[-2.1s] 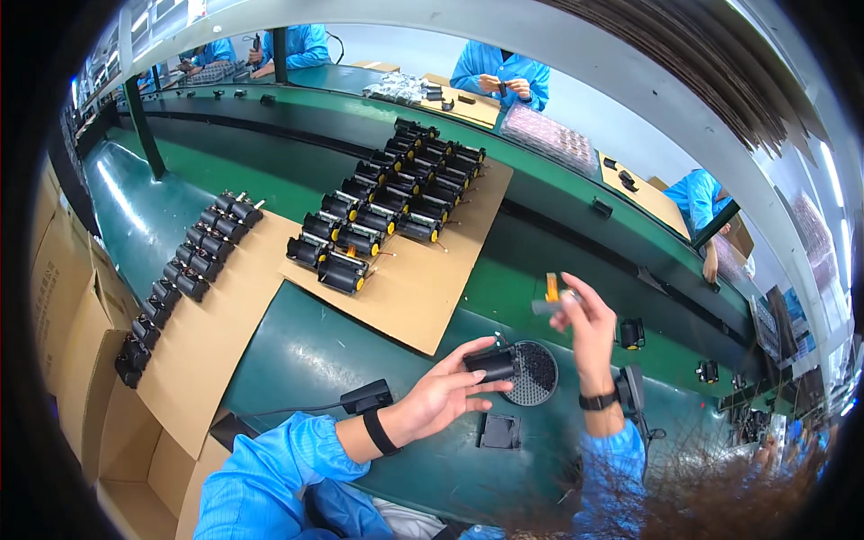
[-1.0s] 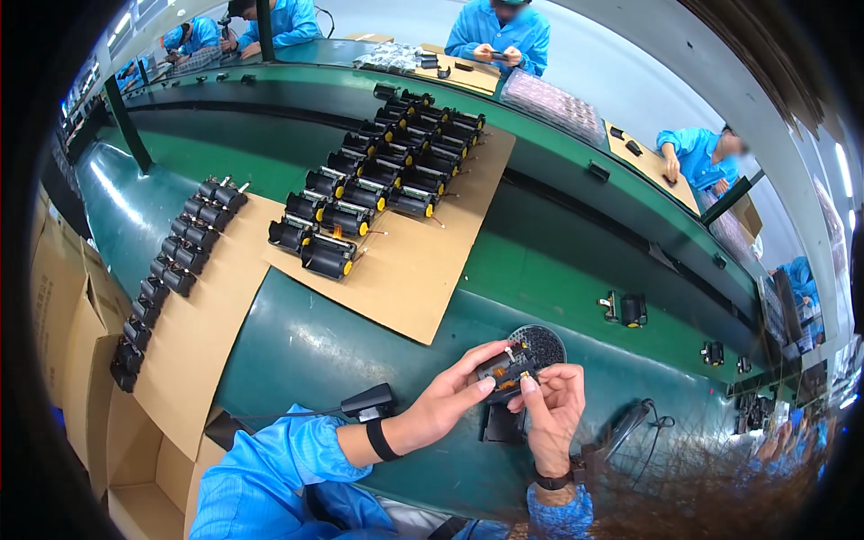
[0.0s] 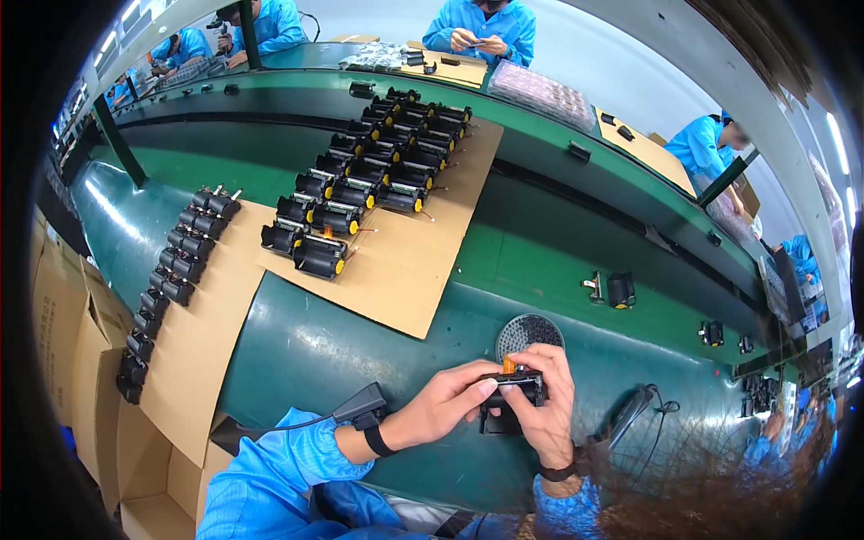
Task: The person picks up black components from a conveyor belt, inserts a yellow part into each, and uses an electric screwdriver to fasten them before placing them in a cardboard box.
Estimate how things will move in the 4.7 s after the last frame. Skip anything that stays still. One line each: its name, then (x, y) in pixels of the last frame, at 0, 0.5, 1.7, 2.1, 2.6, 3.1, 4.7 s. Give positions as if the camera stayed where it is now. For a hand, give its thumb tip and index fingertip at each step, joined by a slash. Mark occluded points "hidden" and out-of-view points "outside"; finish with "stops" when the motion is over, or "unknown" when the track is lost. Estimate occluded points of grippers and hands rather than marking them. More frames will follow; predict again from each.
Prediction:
black plastic printer housing: (513, 389) (508, 387) (511, 415) stops
black plastic printer housing: (621, 289) (621, 289) (621, 289) (554, 276) (462, 339) (463, 340) (477, 345)
print head with yellow ribbon cable: (510, 375) (510, 377) (510, 398) stops
print head with yellow ribbon cable: (594, 286) (594, 286) (594, 286) (594, 286) (594, 286) (547, 274) (498, 374)
left hand: (491, 380)/(509, 370) (495, 394)/(510, 372) (504, 425)/(515, 376) (492, 383)/(499, 346) (483, 366)/(497, 333) (479, 360)/(498, 337) (488, 374)/(491, 325)
right hand: (503, 385)/(518, 348) (526, 386)/(544, 340) (584, 345)/(601, 305) (566, 304)/(582, 266) (565, 285)/(569, 255) (580, 264)/(575, 259) (520, 375)/(539, 357)

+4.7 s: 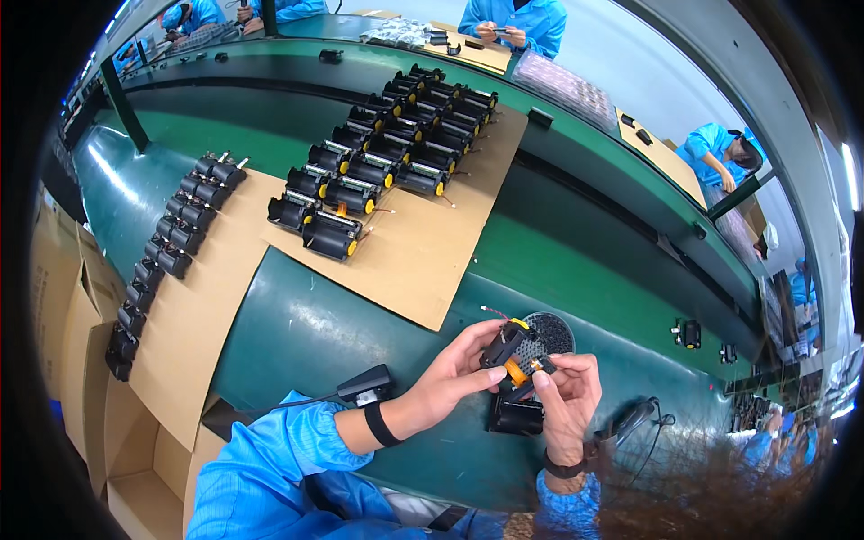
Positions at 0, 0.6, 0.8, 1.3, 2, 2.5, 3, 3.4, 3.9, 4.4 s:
black plastic printer housing: (504, 346) (514, 365) (519, 363) (527, 385) (496, 360) (563, 332) (398, 210) (404, 201) stops
black plastic printer housing: (691, 333) (691, 333) (691, 333) (691, 333) (691, 333) (691, 333) (691, 333) (691, 333) (670, 319) (531, 393)
print head with yellow ribbon cable: (525, 378) (517, 368) (514, 355) (524, 368) (495, 332) (442, 254) (402, 196) (410, 189) stops
left hand: (500, 371)/(504, 319) (509, 397)/(513, 337) (500, 379)/(507, 344) (498, 374)/(509, 367) (476, 325)/(503, 338) (505, 359)/(522, 365) (519, 395)/(530, 399) (520, 399)/(529, 406) (516, 410)/(523, 415) (503, 384)/(516, 376)
right hand: (531, 373)/(551, 356) (527, 373)/(547, 358) (521, 370)/(553, 336) (520, 377)/(540, 338) (523, 390)/(527, 336) (540, 374)/(583, 288) (418, 235)/(432, 193) (426, 239)/(445, 191) (659, 313)/(681, 306) (536, 408)/(539, 352)

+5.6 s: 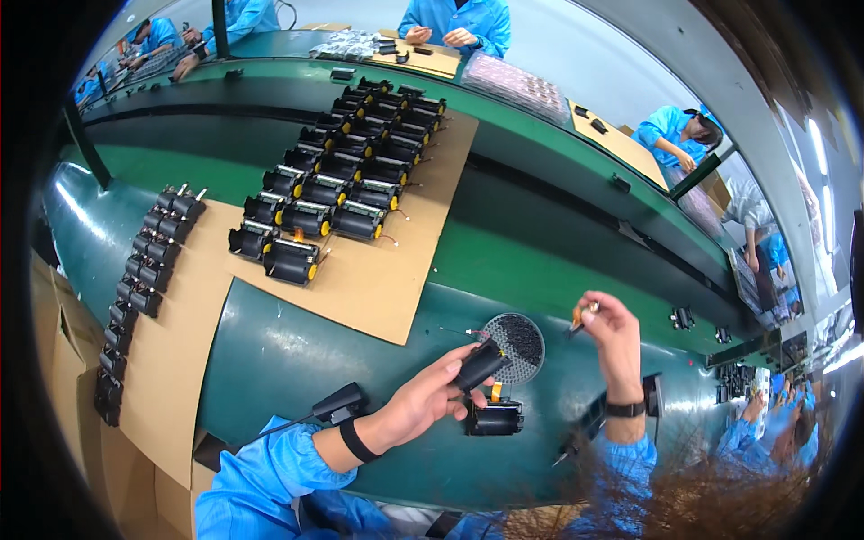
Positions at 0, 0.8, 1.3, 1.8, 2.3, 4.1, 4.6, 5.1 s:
black plastic printer housing: (479, 366) (482, 363) (492, 378) (496, 393) (497, 386) (343, 258) stops
black plastic printer housing: (683, 319) (683, 319) (683, 319) (683, 319) (683, 319) (683, 319) (655, 307) (604, 375)
print head with yellow ribbon cable: (582, 319) (500, 383) (490, 386) (491, 376) (496, 377) (348, 242) stops
left hand: (455, 360)/(481, 345) (479, 391)/(477, 338) (485, 409)/(484, 345) (463, 372)/(481, 375) (473, 389)/(483, 367) (472, 419)/(468, 418) (461, 404)/(461, 407) (527, 359)/(542, 374)
right hand: (581, 314)/(583, 292) (499, 382)/(524, 360) (493, 387)/(521, 361) (481, 386)/(495, 358) (508, 384)/(521, 342) (440, 282)/(453, 256) (654, 310)/(669, 302) (557, 407)/(565, 348)

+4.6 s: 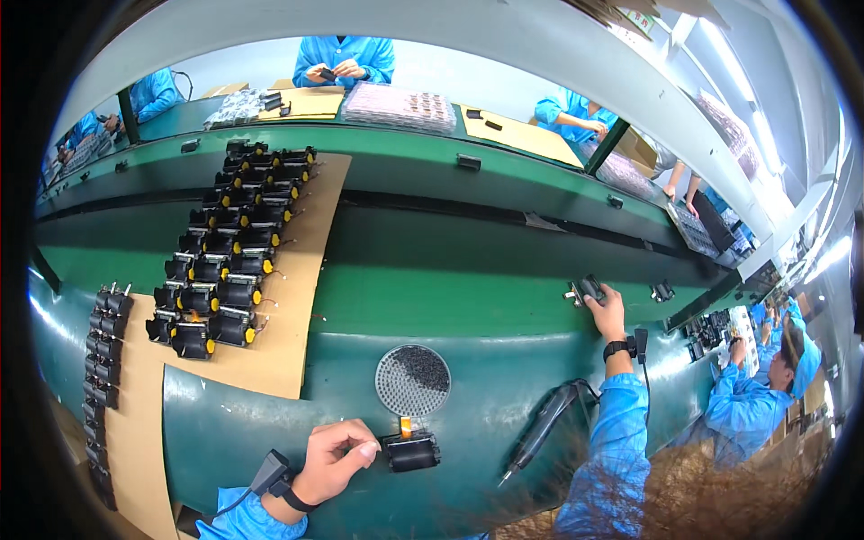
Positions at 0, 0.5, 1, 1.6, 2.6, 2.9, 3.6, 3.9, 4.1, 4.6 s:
black plastic printer housing: (590, 290) (481, 401) (445, 398) (379, 396) (376, 409) (387, 419) (402, 426) (400, 437) (374, 435) (342, 257)
print head with yellow ribbon cable: (572, 294) (572, 294) (559, 291) (505, 336) (414, 412) (402, 415) (406, 408) (411, 410) (383, 400) hidden
left hand: (374, 445)/(375, 448) (423, 390)/(456, 399) (409, 413)/(422, 380) (384, 400)/(395, 360) (405, 423)/(395, 365) (416, 435)/(398, 374) (406, 429)/(413, 393) (403, 416)/(410, 390) (381, 403)/(380, 367) (317, 374)/(327, 346)
right hand: (592, 292)/(607, 280) (473, 431)/(460, 371) (565, 299)/(569, 290) (510, 331)/(515, 306) (427, 405)/(443, 379) (423, 406)/(442, 382) (431, 415)/(442, 348) (436, 418)/(456, 350) (428, 439)/(411, 402) (376, 283)/(377, 229)

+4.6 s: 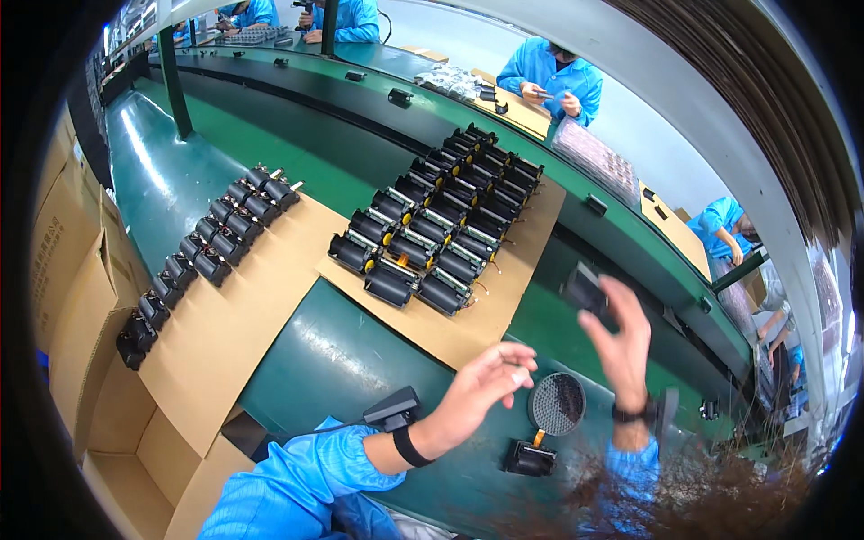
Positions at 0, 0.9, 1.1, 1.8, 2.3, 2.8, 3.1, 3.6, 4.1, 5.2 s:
black plastic printer housing: (587, 293) (557, 192) stops
black electric screwdriver: (638, 474) (638, 474) (638, 474) (643, 464) (645, 432) (632, 392) (625, 386) (623, 389) (623, 388) (618, 469)
left hand: (520, 371)/(531, 351) (533, 405)/(541, 399) (537, 430)/(544, 415) (505, 475)/(536, 447) stops
right hand: (581, 319)/(603, 279) (620, 266)/(620, 259) (651, 387)/(653, 397) (645, 459)/(656, 432) (651, 473)/(658, 413) (643, 400)/(627, 383) (632, 389)/(620, 380) (627, 390)/(616, 382) (631, 389)/(619, 381) (662, 496)/(642, 473)

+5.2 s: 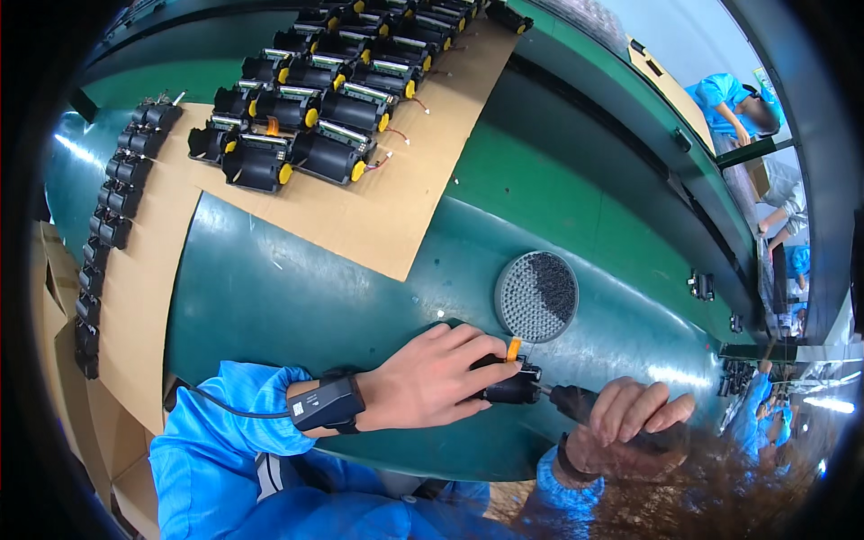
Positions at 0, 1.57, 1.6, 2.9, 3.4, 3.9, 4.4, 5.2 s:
black electric screwdriver: (626, 420) (634, 408) (643, 408) (649, 344) (649, 403) (599, 424) (606, 427) (674, 385)
left hand: (482, 402)/(514, 365) (484, 401)/(514, 363) (483, 401)/(514, 363) (482, 404)/(510, 358) (485, 402)/(507, 351) (484, 404)/(508, 352) (485, 405)/(510, 350) (478, 397)/(502, 346)
right hand: (682, 463)/(658, 416) (649, 434)/(630, 390) (672, 432)/(647, 390) (678, 343)/(647, 315) (712, 429)/(676, 392) (629, 473)/(611, 412) (599, 455)/(587, 399) (715, 387)/(708, 362)

